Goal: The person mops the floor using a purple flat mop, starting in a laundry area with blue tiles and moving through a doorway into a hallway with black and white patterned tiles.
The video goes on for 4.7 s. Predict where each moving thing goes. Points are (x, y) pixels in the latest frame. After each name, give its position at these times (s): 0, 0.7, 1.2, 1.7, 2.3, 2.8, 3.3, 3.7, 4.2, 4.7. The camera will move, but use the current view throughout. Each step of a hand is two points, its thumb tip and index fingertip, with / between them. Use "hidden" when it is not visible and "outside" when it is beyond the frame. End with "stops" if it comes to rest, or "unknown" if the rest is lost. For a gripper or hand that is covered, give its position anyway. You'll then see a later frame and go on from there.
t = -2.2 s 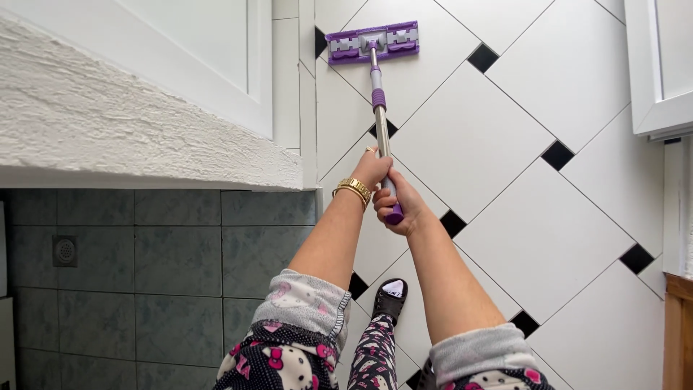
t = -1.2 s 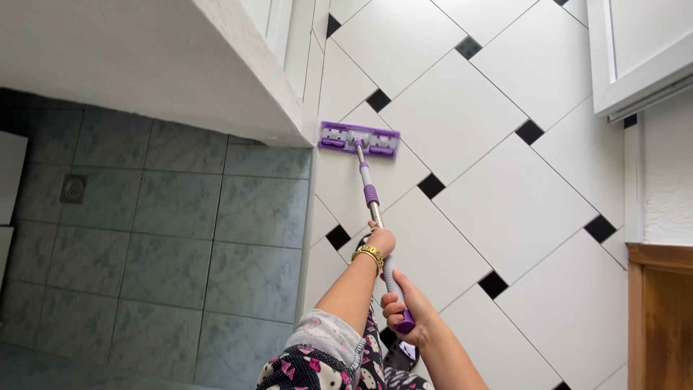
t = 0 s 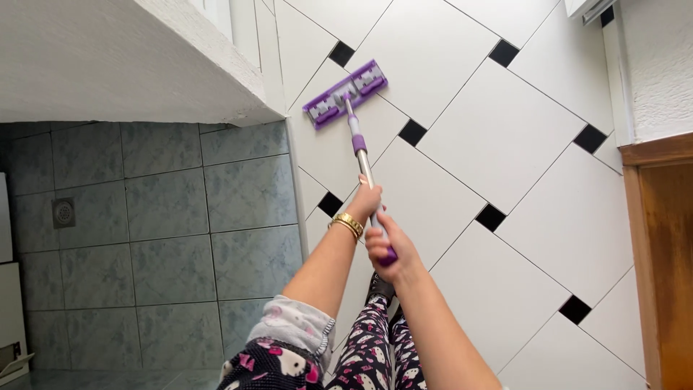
purple flat mop: (358, 142) (393, 192) (490, 315) (484, 288) (500, 125) (520, 102) (583, 220) (619, 280) (627, 179) (692, 63)
left hand: (386, 191)/(362, 177) (409, 225)/(388, 210) (485, 316)/(478, 306) (471, 306)/(474, 301) (513, 173)/(492, 167) (538, 157)/(503, 148) (573, 257)/(564, 250) (607, 316)/(601, 306) (602, 220)/(576, 211) outside/(656, 129)
right hand: (378, 212)/(378, 227) (425, 279)/(420, 296) outside outside (528, 199)/(528, 217) (543, 175)/(544, 191) (624, 319)/(621, 337) outside (658, 269)/(652, 291) (690, 134)/(686, 149)

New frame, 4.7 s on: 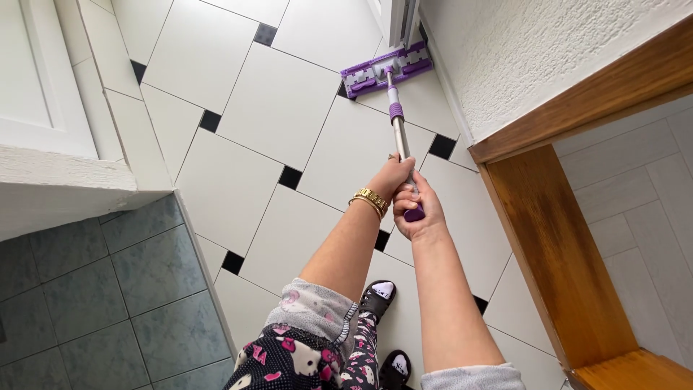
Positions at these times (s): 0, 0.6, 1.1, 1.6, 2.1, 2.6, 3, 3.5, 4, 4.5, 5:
purple flat mop: (395, 110) (415, 166) (443, 255) (474, 345) (467, 340) outside outside (470, 347) (456, 315) outside outside
left hand: (423, 162)/(410, 162) (427, 219)/(419, 213) (442, 285)/(441, 284) (490, 383)/(476, 375) outside outside outside outside outside outside outside
right hand: (412, 170)/(411, 185) (434, 247)/(430, 261) (473, 359)/(470, 373) outside (460, 374)/(467, 350) outside outside (454, 351)/(457, 348) (440, 331)/(449, 318) outside outside

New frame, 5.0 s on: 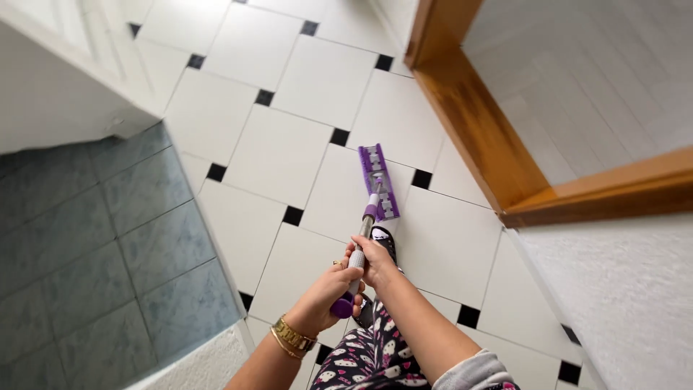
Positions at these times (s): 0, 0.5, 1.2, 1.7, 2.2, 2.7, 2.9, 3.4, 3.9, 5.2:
purple flat mop: (370, 211) (501, 174) (582, 117) (563, 119) (538, 66) (495, 15) (484, 7) (473, 18) (463, 26) (488, 27)
left hand: (362, 273)/(362, 266) (466, 231)/(466, 201) (588, 106)/(575, 103) (571, 93)/(556, 88) (540, 24)/(532, 18) outside outside outside outside (490, 23)/(484, 24)
right hand: (353, 235)/(356, 244) (454, 183)/(455, 192) (524, 140)/(522, 144) (512, 148)/(502, 154) (493, 103)/(484, 111) (457, 57)/(450, 68) (444, 48)/(439, 60) (430, 67)/(436, 76) (425, 79)/(425, 80) (444, 73)/(445, 80)

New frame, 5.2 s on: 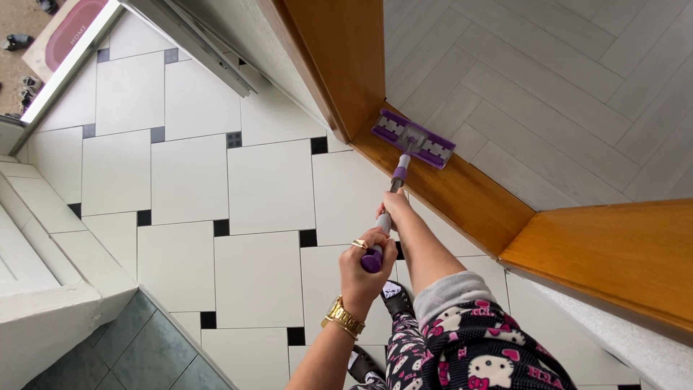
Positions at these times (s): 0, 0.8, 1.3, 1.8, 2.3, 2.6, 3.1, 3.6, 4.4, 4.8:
purple flat mop: (400, 173) (448, 274) (517, 251) (498, 267) (446, 346) (413, 330) (434, 361) outside (428, 304) (378, 267)
left hand: (393, 243)/(386, 251) (454, 376)/(444, 382) (528, 347)/(520, 347) (487, 367)/(483, 366) outside outside outside outside outside outside
right hand: (380, 199)/(385, 196) (421, 274)/(425, 273) (474, 257)/(477, 255) (454, 269)/(453, 267) (418, 322)/(420, 317) (404, 346)/(404, 344) (424, 362)/(426, 362) outside (474, 373)/(476, 350) (413, 325)/(412, 307)

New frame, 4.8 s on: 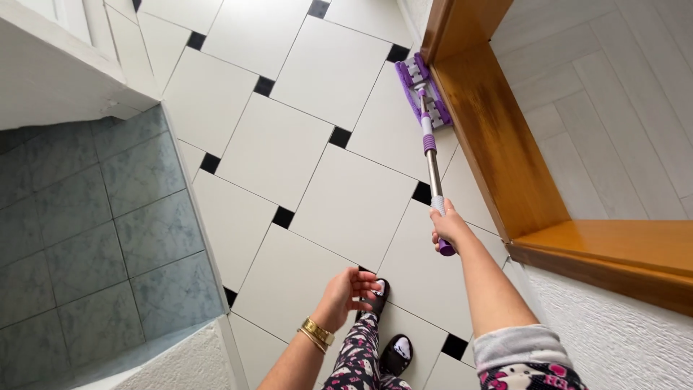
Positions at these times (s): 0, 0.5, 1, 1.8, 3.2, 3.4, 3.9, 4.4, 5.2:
purple flat mop: (429, 142) (414, 182) (393, 292) (331, 186) (332, 334) (345, 346) (294, 261) (207, 152) (200, 247)
left hand: (356, 273)/(375, 279) (363, 273)/(385, 287) (425, 329)/(438, 343) (373, 227)/(374, 235) (376, 344)/(375, 344) (384, 358)/(383, 359) (335, 291)/(330, 290) (247, 191)/(248, 186) (242, 264)/(252, 267)
right hand: (433, 212)/(437, 201) (432, 264)/(441, 241) outside/(441, 375) (364, 252)/(359, 260) outside outside (333, 333)/(330, 346) (244, 192)/(243, 203) (225, 305)/(225, 320)

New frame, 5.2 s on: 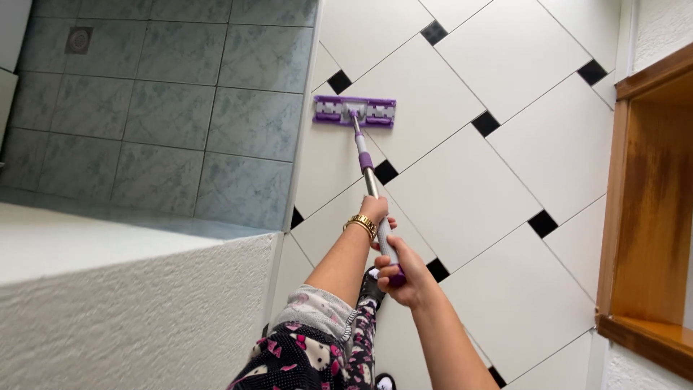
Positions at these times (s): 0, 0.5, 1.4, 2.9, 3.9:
purple flat mop: (365, 160) (375, 301) (344, 254) (321, 385) (334, 381)
left hand: (384, 199)/(382, 207) (393, 319)/(399, 332) (361, 295)/(364, 306) outside/(337, 387) outside
right hand: (387, 234)/(376, 249) outside (350, 342)/(342, 364) outside outside

